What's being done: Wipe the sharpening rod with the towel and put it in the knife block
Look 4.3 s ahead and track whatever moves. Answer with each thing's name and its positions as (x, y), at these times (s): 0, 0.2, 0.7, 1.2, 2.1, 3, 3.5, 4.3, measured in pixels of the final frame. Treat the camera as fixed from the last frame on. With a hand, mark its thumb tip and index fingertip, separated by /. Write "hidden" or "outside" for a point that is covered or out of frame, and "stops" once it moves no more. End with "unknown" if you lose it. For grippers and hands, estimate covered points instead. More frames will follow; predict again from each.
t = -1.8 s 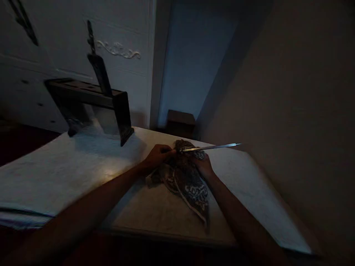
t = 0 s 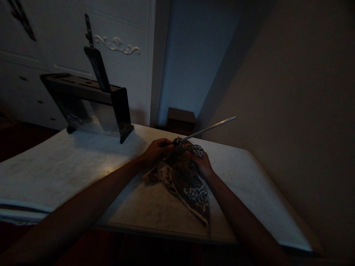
steel sharpening rod with black handle: (195, 134) (198, 142) (198, 144) (197, 143) (195, 134) (197, 133) (203, 142) (206, 150)
left hand: (175, 147)/(173, 146) (176, 150)/(173, 148) (177, 151)/(173, 147) (176, 149)/(173, 147) (174, 144)/(171, 146) (180, 149)/(176, 149) (179, 153)/(177, 149) (181, 156)/(179, 153)
right hand: (186, 152)/(186, 148) (186, 152)/(185, 149) (184, 153)/(185, 150) (183, 156)/(182, 150) (180, 158)/(181, 148) (193, 147)/(189, 148) (190, 152)/(187, 149) (190, 154)/(187, 150)

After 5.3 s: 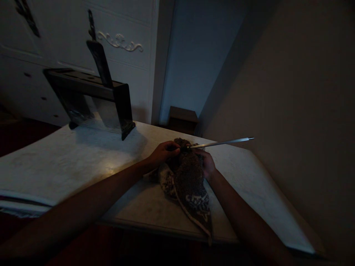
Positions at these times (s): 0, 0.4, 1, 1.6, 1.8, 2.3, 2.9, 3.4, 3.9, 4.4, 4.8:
steel sharpening rod with black handle: (207, 145) (205, 140) (199, 133) (196, 133) (198, 135) (204, 145) (206, 150) (204, 149) (192, 134) (189, 136) (188, 135)
brown patterned towel: (186, 182) (186, 182) (186, 179) (185, 180) (182, 181) (181, 187) (182, 189) (182, 190) (183, 187) (184, 182) (185, 180)
left hand: (182, 152)/(179, 149) (182, 149)/(179, 148) (178, 144)/(175, 148) (176, 138)/(174, 152) (175, 137)/(173, 154) (179, 145)/(172, 157) (180, 146)/(176, 158) (178, 143)/(175, 159) (172, 140)/(171, 152) stops
right hand: (193, 151)/(187, 147) (193, 151)/(188, 149) (193, 148)/(189, 145) (190, 147)/(187, 146) (189, 147)/(185, 146) (187, 153)/(181, 148) (187, 156)/(181, 150) (188, 155)/(183, 152) (187, 151)/(182, 147) (192, 145)/(188, 144) unknown

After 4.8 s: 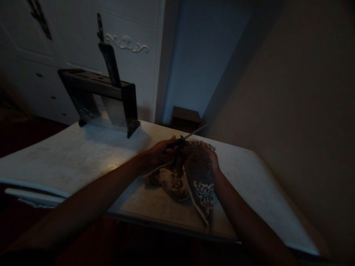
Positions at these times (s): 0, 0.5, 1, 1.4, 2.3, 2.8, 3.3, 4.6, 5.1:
steel sharpening rod with black handle: (191, 134) (193, 139) (194, 141) (194, 139) (193, 138) (188, 135) (196, 140) (198, 143) (194, 136)
left hand: (176, 137)/(176, 148) (180, 140)/(180, 153) (185, 142)/(182, 158) (191, 149)/(184, 162) (187, 150)/(183, 157) (180, 148)/(174, 148) (184, 151)/(180, 145) (185, 154)/(182, 148) (184, 146)/(177, 145)

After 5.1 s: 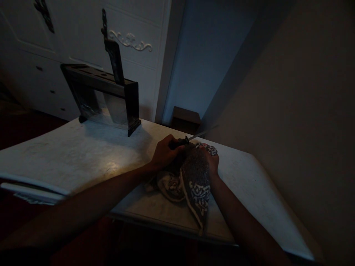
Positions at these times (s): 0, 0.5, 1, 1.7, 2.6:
steel sharpening rod with black handle: (195, 137) (201, 145) (204, 149) (203, 146) (184, 135)
brown patterned towel: (187, 178) (187, 180) (186, 181) (187, 180) (195, 168)
left hand: (185, 147)/(178, 145) (187, 151)/(181, 150) (186, 152)/(180, 151) (187, 149)/(179, 149) (164, 125)/(165, 128)

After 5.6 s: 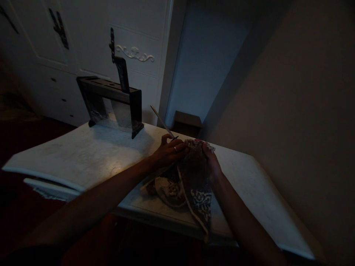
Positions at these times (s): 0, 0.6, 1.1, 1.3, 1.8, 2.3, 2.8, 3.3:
steel sharpening rod with black handle: (170, 134) (169, 138) (179, 131) (182, 129) (171, 130) (181, 138) (179, 136) (171, 132)
left hand: (182, 153)/(189, 152) (183, 153)/(194, 148) (178, 137)/(174, 134) (178, 135)/(177, 140) (181, 138)/(182, 140) (187, 145)/(189, 146) (186, 145)/(186, 145) (178, 136)/(178, 139)

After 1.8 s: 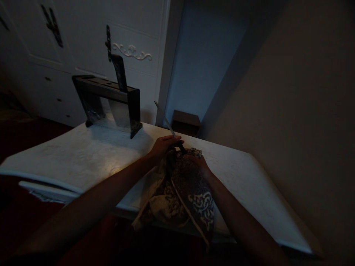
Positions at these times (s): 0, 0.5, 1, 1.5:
steel sharpening rod with black handle: (171, 129) (181, 137) (178, 135) (170, 132)
left hand: (181, 137)/(182, 139) (186, 145)/(188, 145) (186, 144)/(185, 144) (178, 135)/(178, 138)

